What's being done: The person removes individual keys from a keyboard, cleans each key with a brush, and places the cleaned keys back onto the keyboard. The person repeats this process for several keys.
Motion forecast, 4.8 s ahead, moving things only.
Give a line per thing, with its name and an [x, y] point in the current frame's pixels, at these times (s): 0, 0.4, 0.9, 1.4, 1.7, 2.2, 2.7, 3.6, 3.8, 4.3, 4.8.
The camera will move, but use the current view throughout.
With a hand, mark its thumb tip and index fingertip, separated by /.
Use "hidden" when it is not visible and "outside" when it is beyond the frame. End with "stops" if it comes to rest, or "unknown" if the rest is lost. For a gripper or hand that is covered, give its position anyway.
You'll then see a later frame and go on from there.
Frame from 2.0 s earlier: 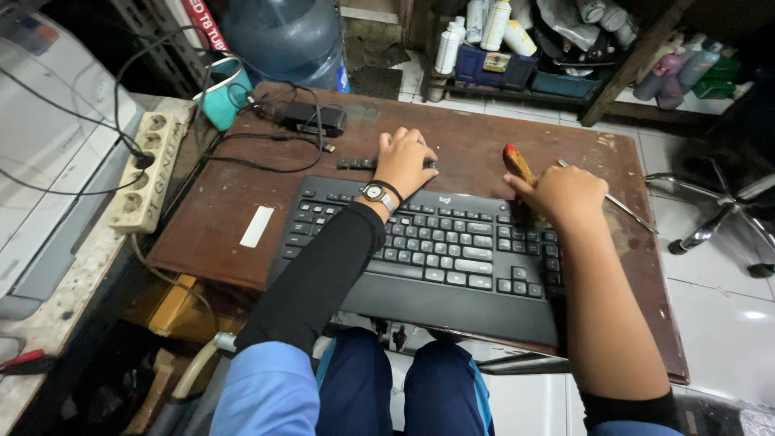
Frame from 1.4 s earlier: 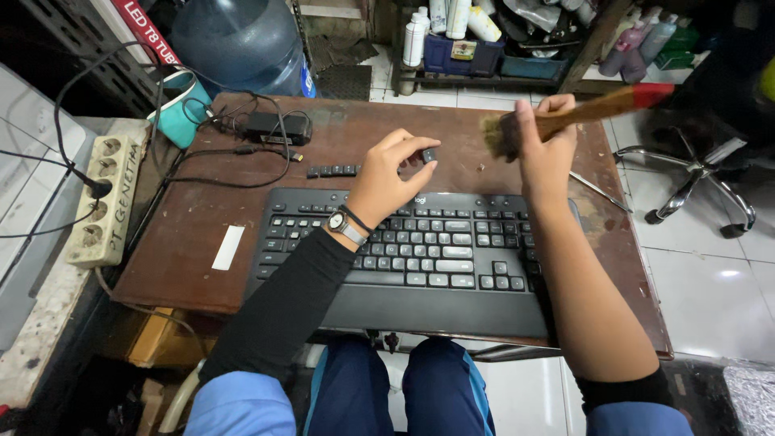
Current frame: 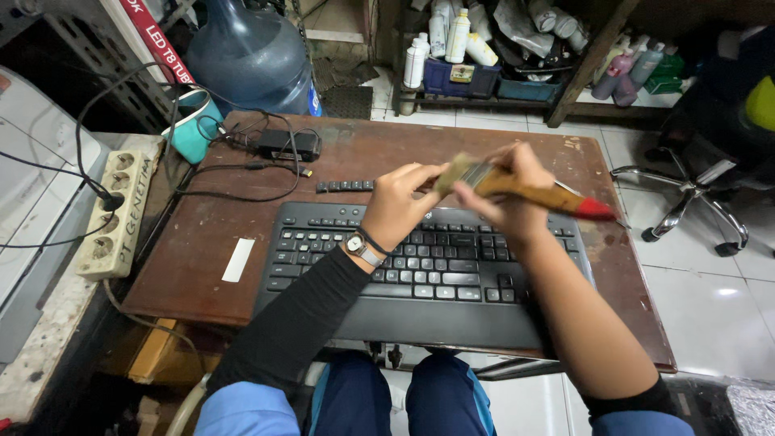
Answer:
wooden paintbrush with red tip: [523, 189] [507, 218] [521, 209] [525, 194] [556, 168] [542, 169] [501, 160] [463, 195] [531, 159] [522, 146] [512, 115]
black keycap: [434, 183] [435, 183] [438, 183] [440, 182] [440, 180] [436, 177] [433, 168] [431, 166] [431, 170] [436, 168] [416, 159]
left hand: [444, 184]/[446, 167] [444, 192]/[448, 178] [444, 191]/[447, 178] [440, 190]/[443, 174] [443, 189]/[442, 170] [439, 186]/[438, 168] [437, 177]/[436, 153] [432, 176]/[429, 163] [437, 180]/[429, 166] [443, 180]/[435, 161] [419, 168]/[422, 147]
right hand: [454, 188]/[495, 166] [440, 212]/[478, 187] [447, 213]/[475, 184] [453, 202]/[484, 179] [489, 156]/[522, 149] [475, 161]/[514, 154] [461, 173]/[493, 148] [445, 203]/[438, 163] [466, 161]/[493, 125] [463, 171]/[477, 132] [496, 135]/[504, 142]

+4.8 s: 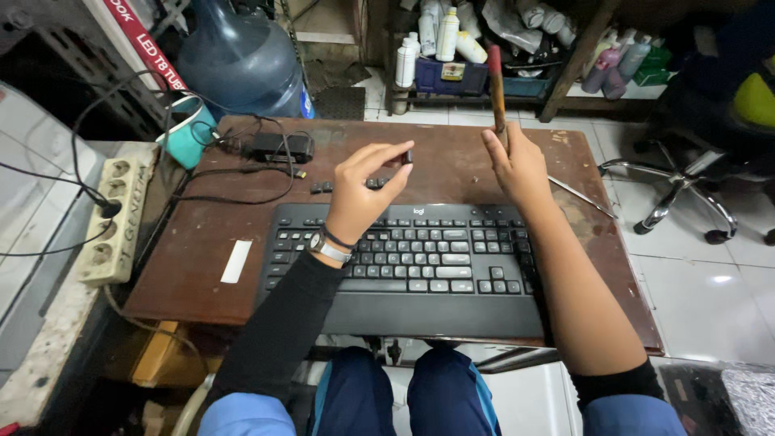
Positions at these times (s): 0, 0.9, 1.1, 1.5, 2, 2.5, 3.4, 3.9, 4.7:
wooden paintbrush with red tip: [499, 111] [457, 178] stops
black keycap: [406, 157] [383, 227] [384, 228] [385, 231] [385, 232] [383, 227] [384, 231] [385, 230] hidden
left hand: [409, 166]/[411, 146] [380, 233]/[375, 221] [381, 237]/[379, 223] [377, 230]/[378, 218] [376, 238]/[377, 230] [372, 229]/[374, 227] [375, 237]/[375, 227] [375, 237]/[375, 229] [375, 239]/[368, 234]
right hand: [484, 132]/[493, 138] [386, 234]/[385, 221] [387, 237]/[388, 223] [395, 238]/[393, 230] [394, 239]/[395, 231] [393, 232]/[397, 228] [390, 238]/[393, 228] [387, 234]/[387, 222] [384, 215]/[384, 209]

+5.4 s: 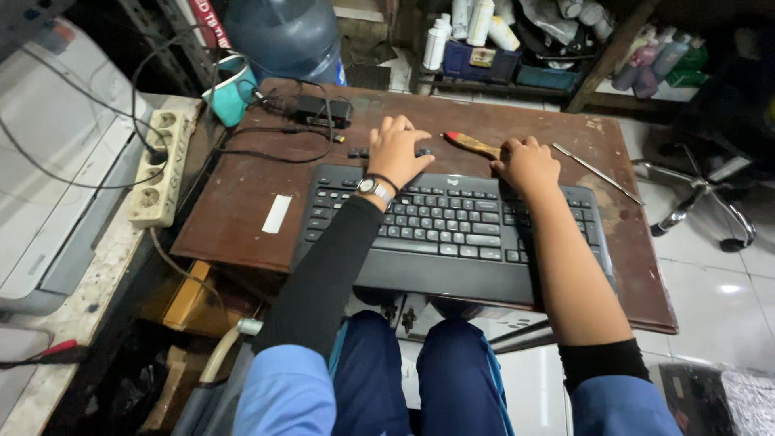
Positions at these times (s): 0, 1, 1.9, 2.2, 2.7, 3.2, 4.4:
wooden paintbrush with red tip: [489, 150] [572, 132] [542, 133] [525, 146] [536, 138] [531, 141] [545, 145]
black keycap: [425, 151] [467, 132] [468, 134] [461, 139] hidden hidden hidden
left hand: [429, 158]/[428, 140] [472, 142]/[480, 118] [474, 140]/[473, 125] [461, 145]/[469, 129] [469, 145]/[473, 130] [465, 146]/[469, 134] [470, 145]/[470, 136]
right hand: [495, 164]/[505, 148] [520, 116]/[550, 113] [500, 125]/[524, 115] [475, 142]/[501, 128] [473, 144]/[493, 126] [478, 143]/[500, 130] [476, 148]/[503, 133]

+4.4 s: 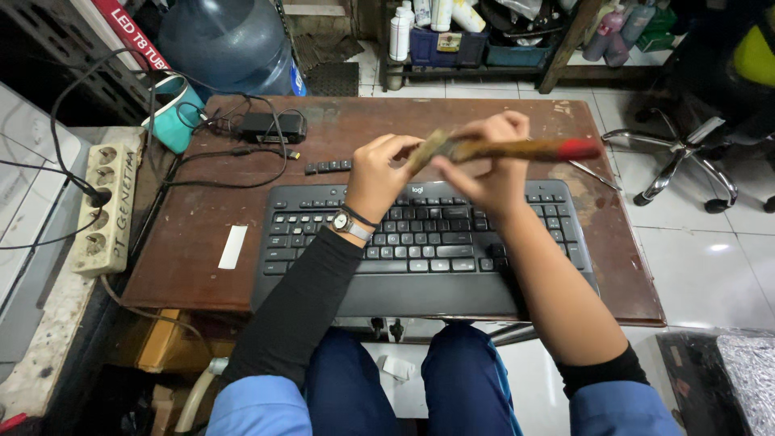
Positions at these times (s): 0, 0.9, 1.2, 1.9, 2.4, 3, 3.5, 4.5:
wooden paintbrush with red tip: [501, 149] [503, 129] [492, 114] [491, 136] [492, 122] [497, 115] [516, 110] [484, 132]
right hand: [428, 159]/[455, 139] [441, 142]/[467, 136] [448, 135]/[479, 134] [428, 157]/[445, 131] [431, 147]/[443, 125] [449, 137]/[471, 124] [456, 124]/[466, 112] [436, 144]/[452, 122]

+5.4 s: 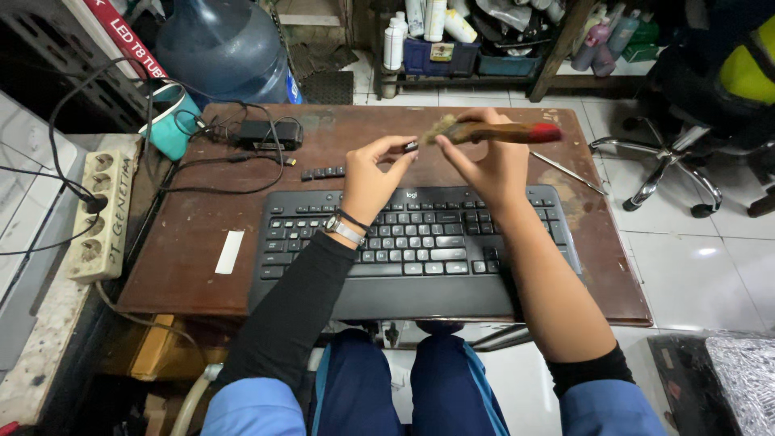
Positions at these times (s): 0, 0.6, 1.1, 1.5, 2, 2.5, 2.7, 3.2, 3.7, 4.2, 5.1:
wooden paintbrush with red tip: [492, 131] [510, 111] [480, 137] [483, 114] [473, 154] stops
black keycap: [411, 147] [411, 143] [406, 151] [393, 144] [400, 171] [373, 194] [366, 207] [365, 215] [368, 206] [365, 214] hidden
left hand: [414, 156]/[416, 137] [416, 150]/[411, 130] [408, 159]/[413, 144] [399, 150]/[396, 119] [407, 182]/[396, 174] [381, 204]/[376, 194] [359, 202]/[352, 190] [357, 214]/[356, 212] [330, 173]/[329, 176] [327, 172]/[324, 173] [343, 174]/[339, 174]
right hand: [437, 140]/[459, 122] [452, 129]/[473, 120] [423, 145]/[447, 127] [470, 150]/[493, 124] [415, 165]/[405, 151] [375, 202]/[370, 188] [372, 216]/[363, 196] [373, 223]/[368, 211] [376, 213]/[373, 200] [370, 222]/[369, 215] [378, 229]/[383, 231]

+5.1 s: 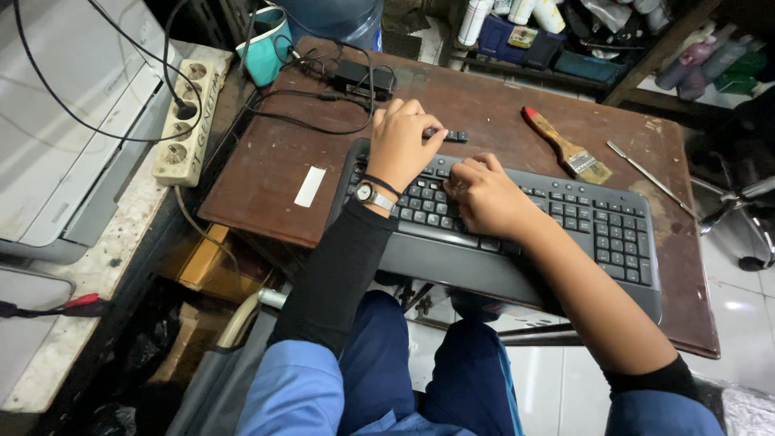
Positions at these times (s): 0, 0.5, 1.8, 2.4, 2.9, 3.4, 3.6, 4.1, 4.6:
wooden paintbrush with red tip: [564, 147] [559, 141] [657, 106] [605, 132] [593, 130] [578, 136] [616, 108] [637, 108] [605, 119]
black keycap: [463, 136] [461, 129] [519, 120] hidden hidden hidden [512, 119] stops
left hand: [443, 135]/[438, 134] [464, 142]/[460, 124] [517, 131]/[524, 109] [511, 126]/[512, 101] [519, 129]/[523, 97] [504, 130]/[512, 111] [512, 129]/[517, 107] stops
right hand: [461, 199]/[465, 203] [548, 154]/[573, 136] [605, 102]/[642, 94] [537, 141]/[579, 117] [533, 143]/[567, 113] [525, 141]/[545, 133] [567, 109]/[602, 92] [578, 111]/[609, 92] [539, 129]/[572, 104]

